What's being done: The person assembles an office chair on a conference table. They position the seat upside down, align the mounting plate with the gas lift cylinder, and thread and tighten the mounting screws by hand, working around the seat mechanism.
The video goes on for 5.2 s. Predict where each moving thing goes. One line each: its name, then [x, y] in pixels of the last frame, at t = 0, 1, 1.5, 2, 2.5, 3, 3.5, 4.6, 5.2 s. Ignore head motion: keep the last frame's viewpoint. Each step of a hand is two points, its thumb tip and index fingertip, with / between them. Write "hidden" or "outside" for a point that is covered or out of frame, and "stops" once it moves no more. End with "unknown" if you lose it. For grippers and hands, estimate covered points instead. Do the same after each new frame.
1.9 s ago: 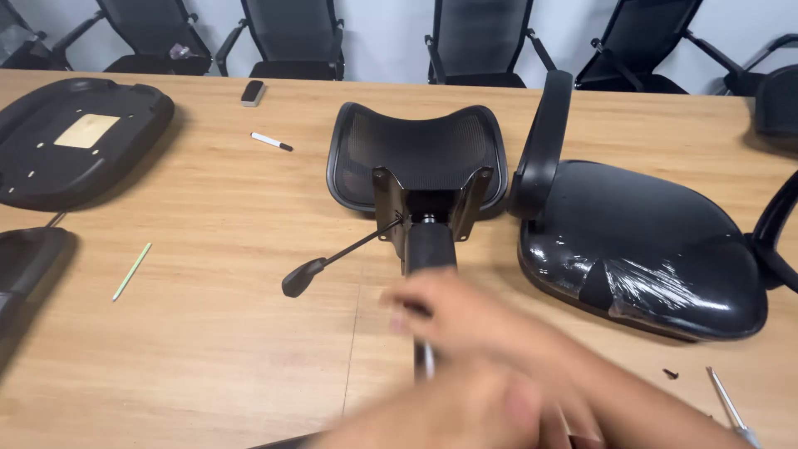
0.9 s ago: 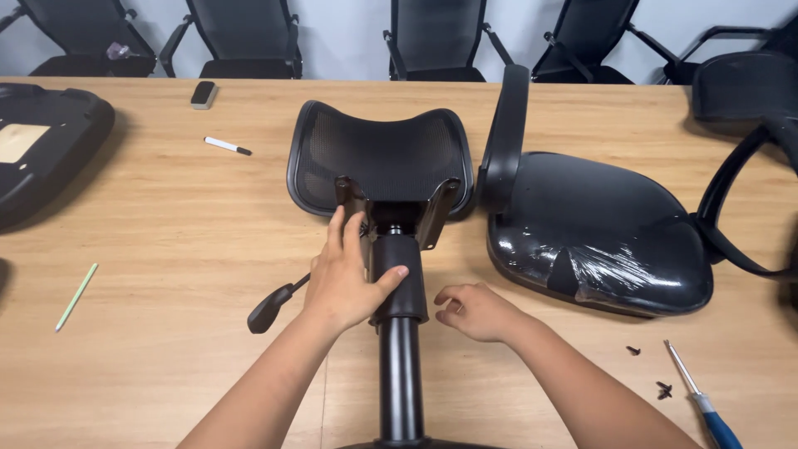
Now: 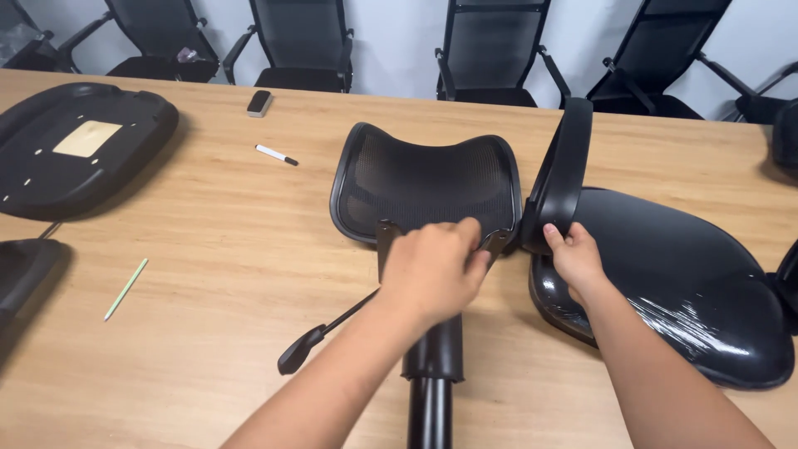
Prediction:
black chair seat with armrests: [661, 284] [681, 293] [750, 302] [726, 329] [631, 198] [445, 171] [456, 189] [462, 176] [462, 185]
left hand: [481, 255]/[462, 251] [674, 208]/[633, 206] [623, 172]/[595, 171] [574, 133]/[579, 147] outside [244, 28]/[250, 53] [270, 154]/[281, 161] [383, 143]/[360, 74] [420, 177]/[394, 94]
right hand: [547, 227]/[548, 230] [709, 207]/[692, 195] outside outside outside [603, 111]/[641, 89] [624, 194]/[605, 189] [598, 200]/[610, 186] [571, 203]/[598, 173]

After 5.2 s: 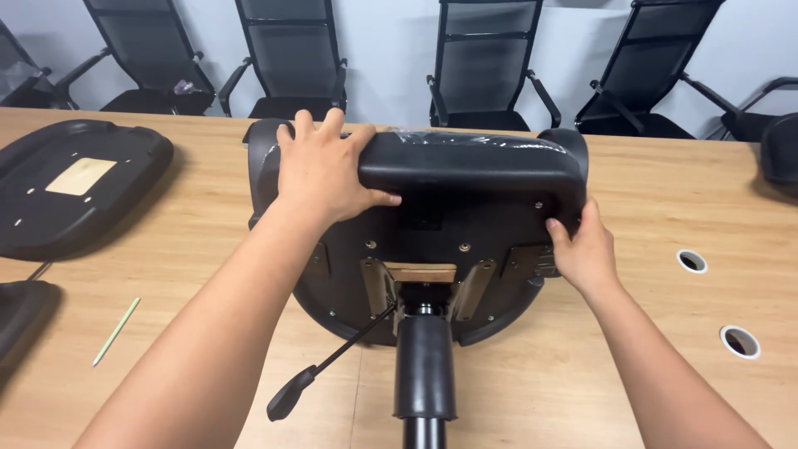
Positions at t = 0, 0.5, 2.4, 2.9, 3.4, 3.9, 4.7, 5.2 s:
black chair seat with armrests: [421, 222] [422, 225] hidden [411, 229] [406, 233] [408, 232] [394, 229] [404, 230]
small black screw: hidden hidden [702, 442] [633, 389] [487, 294] [487, 261] [469, 282] [463, 273]
left hand: [395, 206]/[366, 127] [424, 225]/[414, 140] unknown
right hand: [549, 225]/[574, 195] [562, 239]/[589, 207] outside/[671, 443] [619, 387]/[625, 385] [465, 297]/[477, 294] [476, 279]/[474, 269] [465, 290]/[467, 284] [460, 277]/[470, 268]

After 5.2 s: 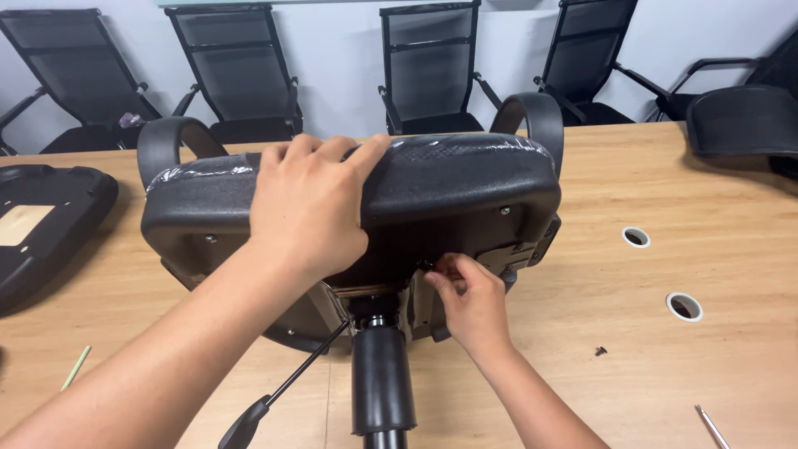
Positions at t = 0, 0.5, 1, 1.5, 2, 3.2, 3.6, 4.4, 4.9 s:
black chair seat with armrests: [359, 227] [357, 226] [353, 226] [366, 224] [366, 222] [344, 224] [343, 228] stops
left hand: [336, 218]/[381, 137] [343, 216]/[390, 139] [343, 220]/[392, 145] [340, 225]/[389, 148] [339, 217]/[381, 147] [328, 220]/[373, 148] stops
right hand: [427, 273]/[436, 262] [431, 273]/[439, 268] [426, 279]/[431, 274] [436, 271]/[424, 276] [436, 263]/[421, 274] [425, 270]/[430, 283] [427, 272]/[427, 288] [428, 266]/[432, 281] [421, 265]/[415, 296]

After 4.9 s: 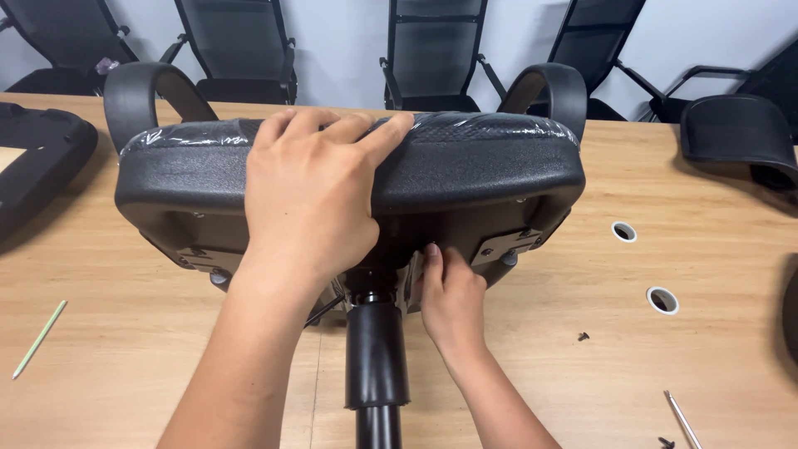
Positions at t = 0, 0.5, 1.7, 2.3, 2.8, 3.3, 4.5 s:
black chair seat with armrests: [357, 200] [355, 202] [353, 205] [353, 205] [359, 206] [372, 200] [375, 208]
left hand: [344, 188]/[401, 116] [344, 184]/[401, 118] [341, 184]/[397, 117] [338, 188]/[394, 118] [338, 186]/[393, 115] [338, 187]/[387, 108] [335, 188]/[373, 104]
right hand: [430, 245]/[420, 277] [440, 246]/[418, 259] [431, 243]/[424, 258] [422, 250]/[413, 263] [429, 250]/[445, 253] [441, 244]/[447, 227] [442, 240]/[442, 220]

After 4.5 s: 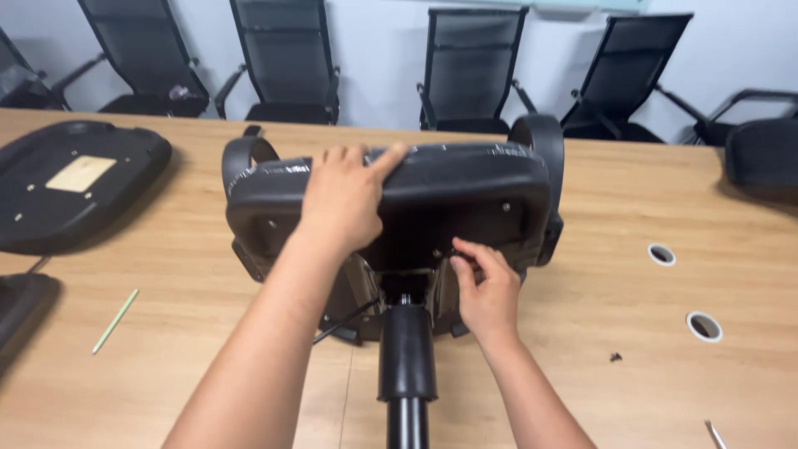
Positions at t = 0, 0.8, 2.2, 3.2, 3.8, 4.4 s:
left hand: [363, 210]/[397, 141] [405, 233]/[392, 157] [402, 201]/[443, 123] [406, 213]/[452, 133] [409, 217]/[458, 135] [411, 223]/[462, 139]
right hand: [455, 256]/[455, 239] [450, 250]/[458, 244] [446, 265]/[449, 255] [444, 260]/[450, 250] [440, 258]/[441, 266] [453, 258]/[435, 264]

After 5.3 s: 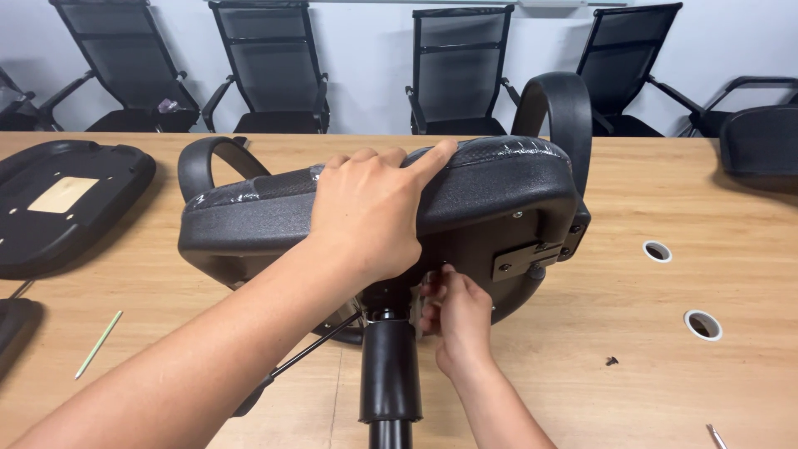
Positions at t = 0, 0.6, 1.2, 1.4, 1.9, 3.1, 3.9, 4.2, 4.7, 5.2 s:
left hand: [392, 236]/[447, 137] [397, 241]/[451, 141] [394, 230]/[449, 137] [393, 230]/[447, 133] [390, 231]/[443, 134] [392, 235]/[447, 138] [374, 251]/[392, 144] [238, 240]/[150, 213] [280, 309]/[274, 302] [267, 305]/[275, 299]
right hand: [445, 265]/[435, 279] [442, 268]/[429, 291] [444, 264]/[430, 282] [447, 268]/[429, 281] [444, 267]/[427, 275] [442, 268]/[429, 292] [446, 270]/[434, 283] [440, 272]/[427, 281] [441, 279]/[432, 284] [448, 287]/[445, 274]

